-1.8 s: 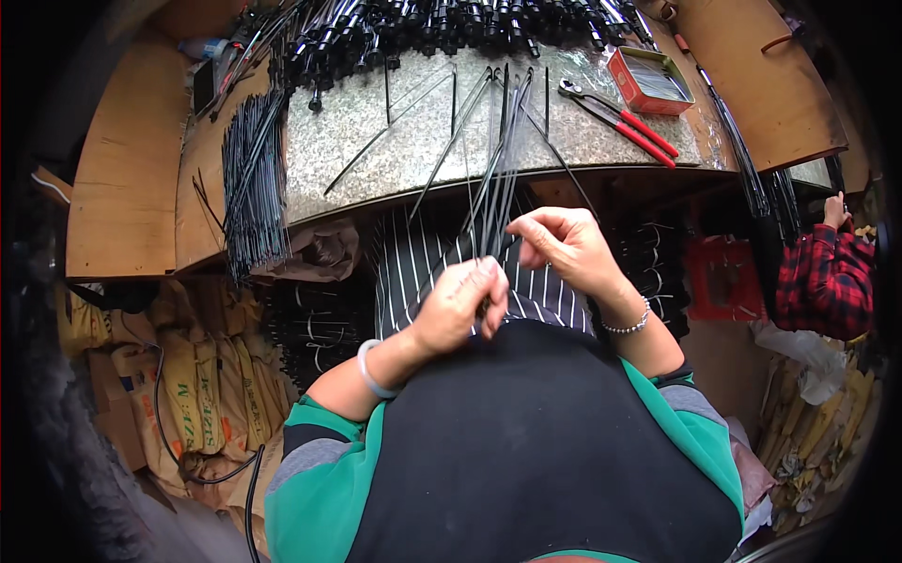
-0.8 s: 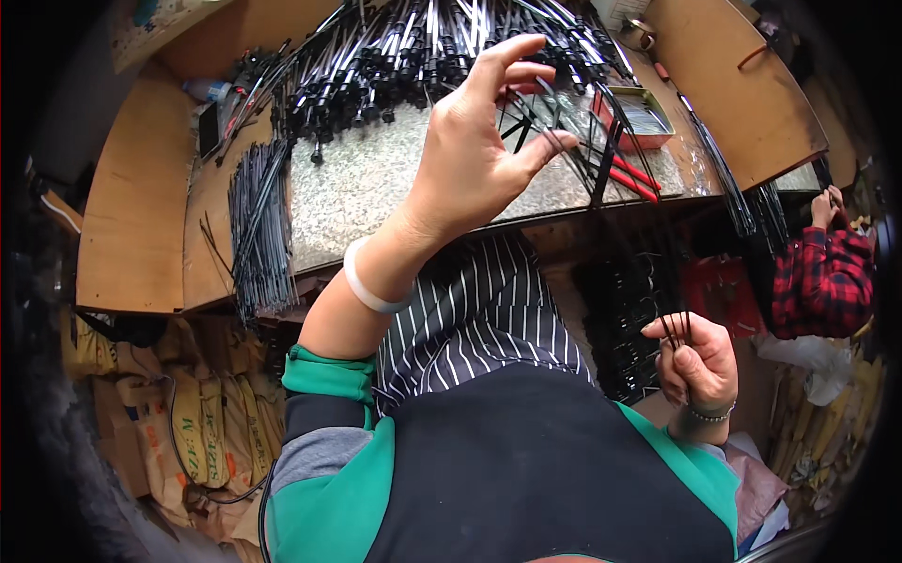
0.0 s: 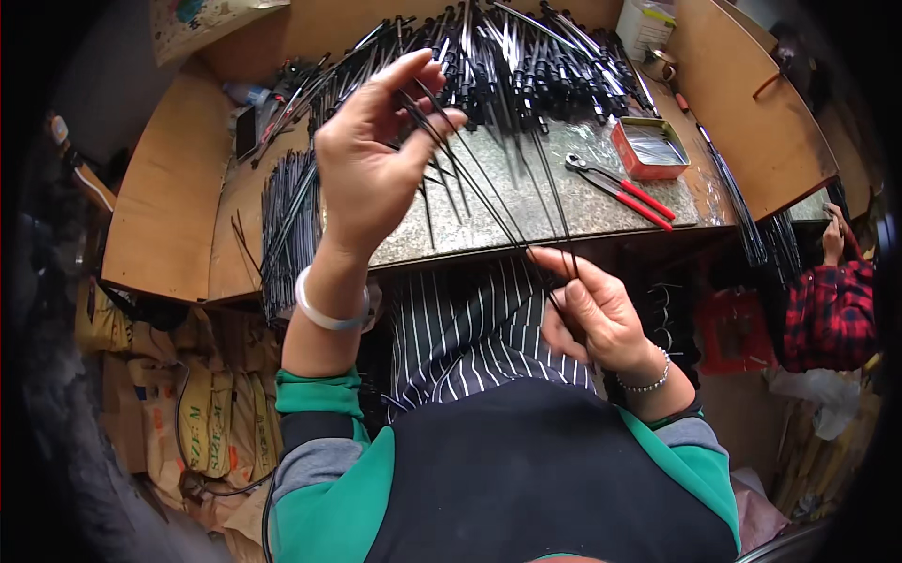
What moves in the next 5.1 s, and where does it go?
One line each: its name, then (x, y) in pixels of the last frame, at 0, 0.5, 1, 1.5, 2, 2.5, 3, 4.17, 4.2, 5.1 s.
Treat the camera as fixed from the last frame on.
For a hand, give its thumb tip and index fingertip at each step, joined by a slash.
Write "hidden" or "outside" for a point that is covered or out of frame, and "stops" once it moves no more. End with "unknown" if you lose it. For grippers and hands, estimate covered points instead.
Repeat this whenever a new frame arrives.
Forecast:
bunch of black umbrella ribs: (500, 190) (456, 188) (426, 185) (503, 171) (469, 120) (435, 118) (461, 119) (470, 126) (472, 124) (504, 142)
single black umbrella rib: hidden hidden hidden (286, 224) (286, 224) (297, 210) (342, 224) (336, 233) (339, 231) hidden
left hand: (452, 116)/(430, 54) (428, 127)/(405, 87) (404, 123)/(384, 80) (458, 133)/(420, 69) (257, 279)/(263, 290) (291, 251)/(282, 251) (335, 255)/(334, 264) (363, 310)/(349, 320) (365, 314)/(352, 327) (493, 273)/(480, 256)
right hand: (567, 287)/(531, 257) (543, 298)/(499, 273) (594, 207)/(563, 209) (563, 247)/(524, 245) (518, 174)/(480, 165) (474, 176)/(442, 168) (491, 180)/(461, 170) (520, 195)/(479, 187) (519, 192)/(479, 183) (559, 211)/(518, 207)

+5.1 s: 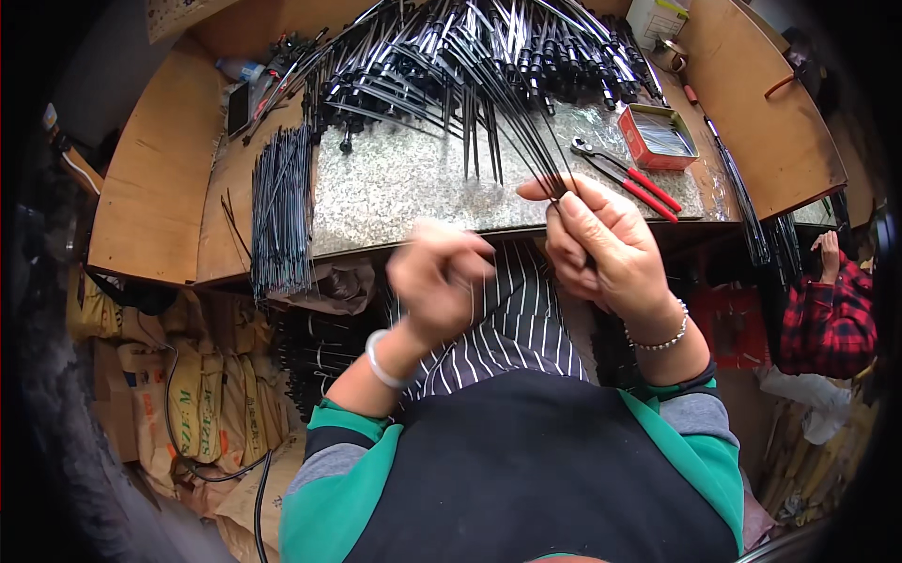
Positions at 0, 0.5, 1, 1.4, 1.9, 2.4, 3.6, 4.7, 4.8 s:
bunch of black umbrella ribs: (510, 120) (524, 164) (522, 199) (525, 195) (520, 185) (527, 187) (530, 192) stops
left hand: (493, 260)/(478, 241) (519, 75)/(537, 90) (525, 173)/(536, 158) (520, 183)/(521, 144) (518, 198)/(562, 190) (526, 197)/(576, 186) (532, 196)/(577, 191) stops
right hand: (568, 196)/(522, 190) (566, 278)/(555, 279) (554, 193)/(553, 184) (502, 188)/(499, 172) (547, 193)/(532, 159) (652, 132)/(656, 130) (595, 191)/(590, 179) (578, 190)/(580, 181) (578, 187)/(580, 180)

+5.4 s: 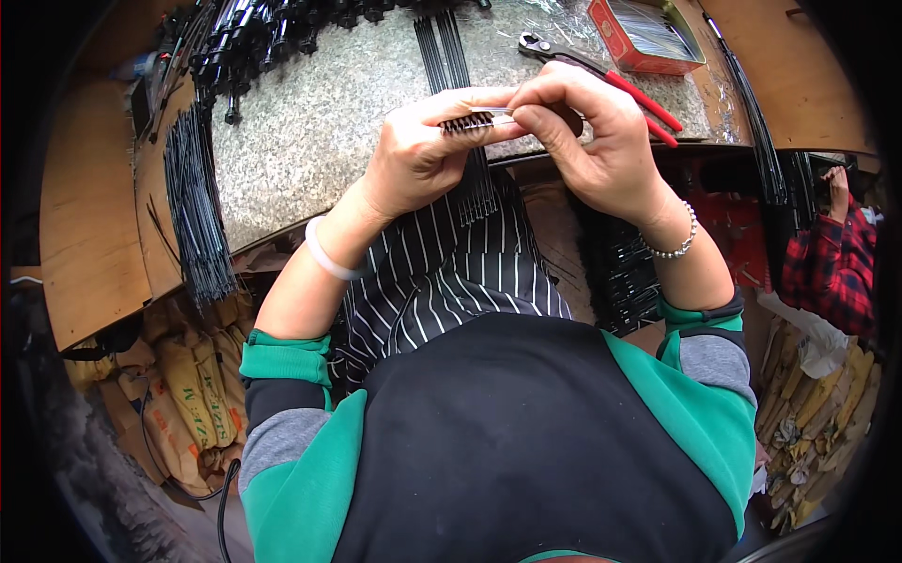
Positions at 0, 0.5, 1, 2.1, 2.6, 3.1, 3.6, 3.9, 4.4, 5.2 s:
bunch of black umbrella ribs: (461, 127) (461, 127) (463, 127) (470, 128) (468, 134) (467, 136) (477, 141) (474, 155) (415, 270) (410, 263)
thin silver wire: (490, 117) (473, 123) (470, 133) (476, 127) (471, 129) (467, 130) (523, 206) (522, 238) (361, 406) (338, 389)
left hand: (464, 135)/(530, 126) (462, 136)/(520, 127) (474, 138)/(517, 131) (447, 125)/(465, 109) (449, 120)/(466, 104) (450, 128)/(470, 105) (466, 248)/(512, 119) (463, 220)/(515, 152) (441, 345)/(460, 272) (422, 334)/(444, 269)
right hand: (520, 125)/(522, 107) (509, 124)/(506, 109) (512, 119)/(507, 110) (508, 136)/(508, 122) (508, 133)/(502, 121) (499, 137)/(495, 123) (627, 36)/(631, 28) (648, 21)/(653, 18) (542, 156)/(536, 145) (538, 162)/(524, 144)

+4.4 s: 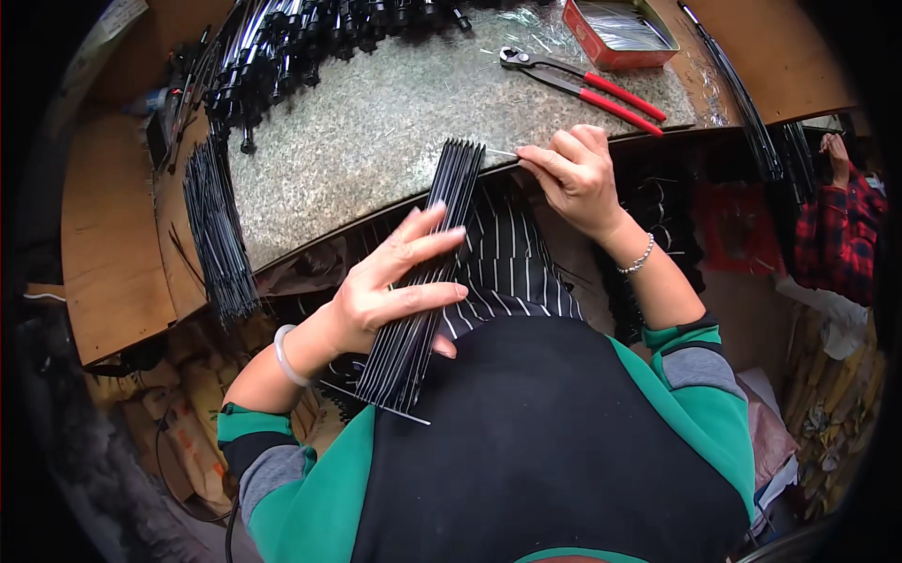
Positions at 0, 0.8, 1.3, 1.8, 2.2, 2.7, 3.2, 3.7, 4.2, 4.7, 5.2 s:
bunch of black umbrella ribs: (420, 274) (416, 270) (413, 273) (411, 275) (413, 277) (391, 292) (518, 118) (517, 139) (518, 148) (483, 190) (458, 179)
umbrella shaft with black cap: hidden hidden hidden hidden hidden hidden hidden (233, 80) (309, 192) (318, 230) (316, 219)
thin silver wire: (375, 403) (353, 389) (348, 392) (348, 392) (349, 392) (311, 392) hidden hidden hidden hidden hidden
thin silver wire: (493, 151) (492, 150) (484, 156) (480, 159) (482, 160) (481, 185) (525, 27) (509, 58) (530, 62) (469, 116) (443, 100)
left hand: (449, 344)/(460, 272) (431, 335)/(447, 273) (425, 347)/(438, 278) (424, 336)/(442, 285) (424, 336)/(442, 288) (412, 363)/(437, 281) (546, 197)/(531, 163) (238, 57)/(239, 71) (252, 99)/(297, 68) (270, 158)/(293, 100) (242, 163)/(257, 79)
right hand: (533, 162)/(524, 152) (530, 168)/(514, 153) (528, 175)/(505, 158) (518, 177)/(496, 156) (516, 177)/(496, 157) (525, 234)/(497, 164) (477, 226)/(454, 192) (489, 205)/(466, 202) (500, 202)/(472, 193) (472, 226)/(443, 221) (455, 219)/(427, 221)

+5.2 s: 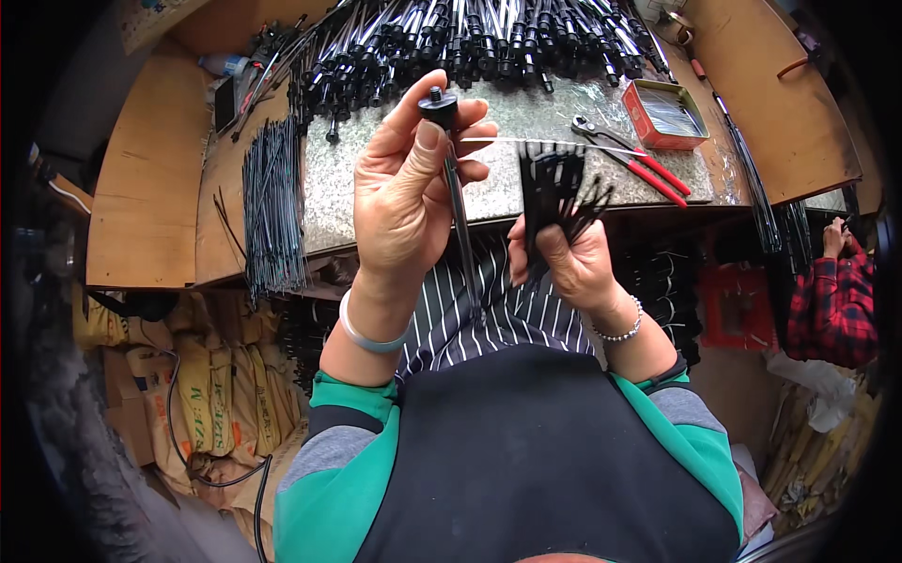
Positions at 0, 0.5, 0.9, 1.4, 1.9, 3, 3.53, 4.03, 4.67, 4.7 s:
bunch of black umbrella ribs: (550, 204) (523, 177) (518, 183) (523, 176) (529, 172) (522, 183) (524, 185) (524, 186) (510, 182) (505, 178)
umbrella shaft with black cap: (455, 197) (482, 190) (492, 192) (508, 189) (512, 187) (508, 193) (516, 197) (523, 197) (513, 198) (509, 194)
thin silver wire: (552, 144) (515, 108) (519, 129) (535, 119) (542, 123) (537, 127) (536, 124) (536, 131) (520, 127) (515, 125)
left hand: (417, 129)/(436, 74) (448, 134)/(458, 85) (467, 130)/(478, 96) (472, 112)/(516, 102) (501, 125)/(493, 94) (495, 127)/(494, 98) (491, 138)/(501, 104) (493, 140)/(514, 110) (457, 126)/(513, 109) (444, 121)/(514, 104)
right hand: (548, 232)/(512, 235) (522, 204)/(492, 219) (515, 200)/(492, 194) (522, 191)/(490, 176) (520, 187)/(513, 163) (529, 182)/(537, 158) (539, 179)/(539, 162) (534, 182)/(537, 165) (529, 183)/(517, 181) (527, 191)/(511, 188)

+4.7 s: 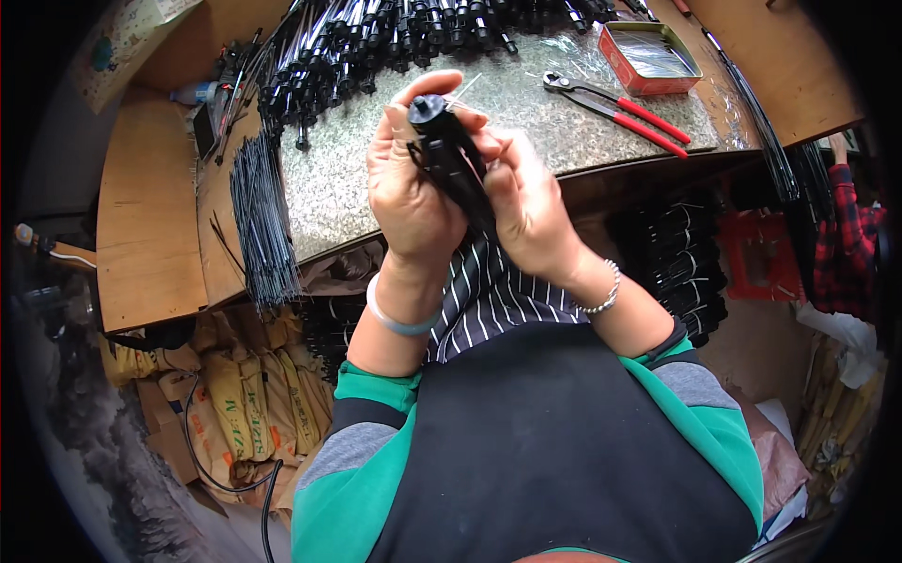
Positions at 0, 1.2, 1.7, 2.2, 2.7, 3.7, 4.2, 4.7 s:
bunch of black umbrella ribs: (454, 163) (385, 198) (397, 186) (387, 204) (394, 210) (399, 197) (372, 182) (439, 143)
red-handled pincers: (616, 108) (613, 103) (544, 178) (533, 210) (541, 246) (522, 195) (555, 130) (586, 109)
umbrella shaft with black cap: (462, 180) (409, 221) (415, 206) (408, 221) (414, 226) (418, 218) (402, 213) (515, 155)
thin silver wire: (454, 103) (406, 168) (421, 153) (411, 177) (415, 189) (419, 174) hidden hidden
left hand: (366, 122)/(446, 80) (421, 149)/(420, 136) (424, 146)/(422, 133) (433, 163)/(425, 127) (439, 172)/(441, 139) (444, 160)/(447, 137) (416, 148)/(417, 104) (323, 127)/(373, 93)
right hand: (483, 173)/(473, 170) (625, 122)/(635, 123) (576, 232)/(585, 196) (581, 264)/(568, 204) (602, 330)/(565, 277) (580, 231)/(540, 175) (600, 170)/(603, 118) (521, 174)/(532, 79)

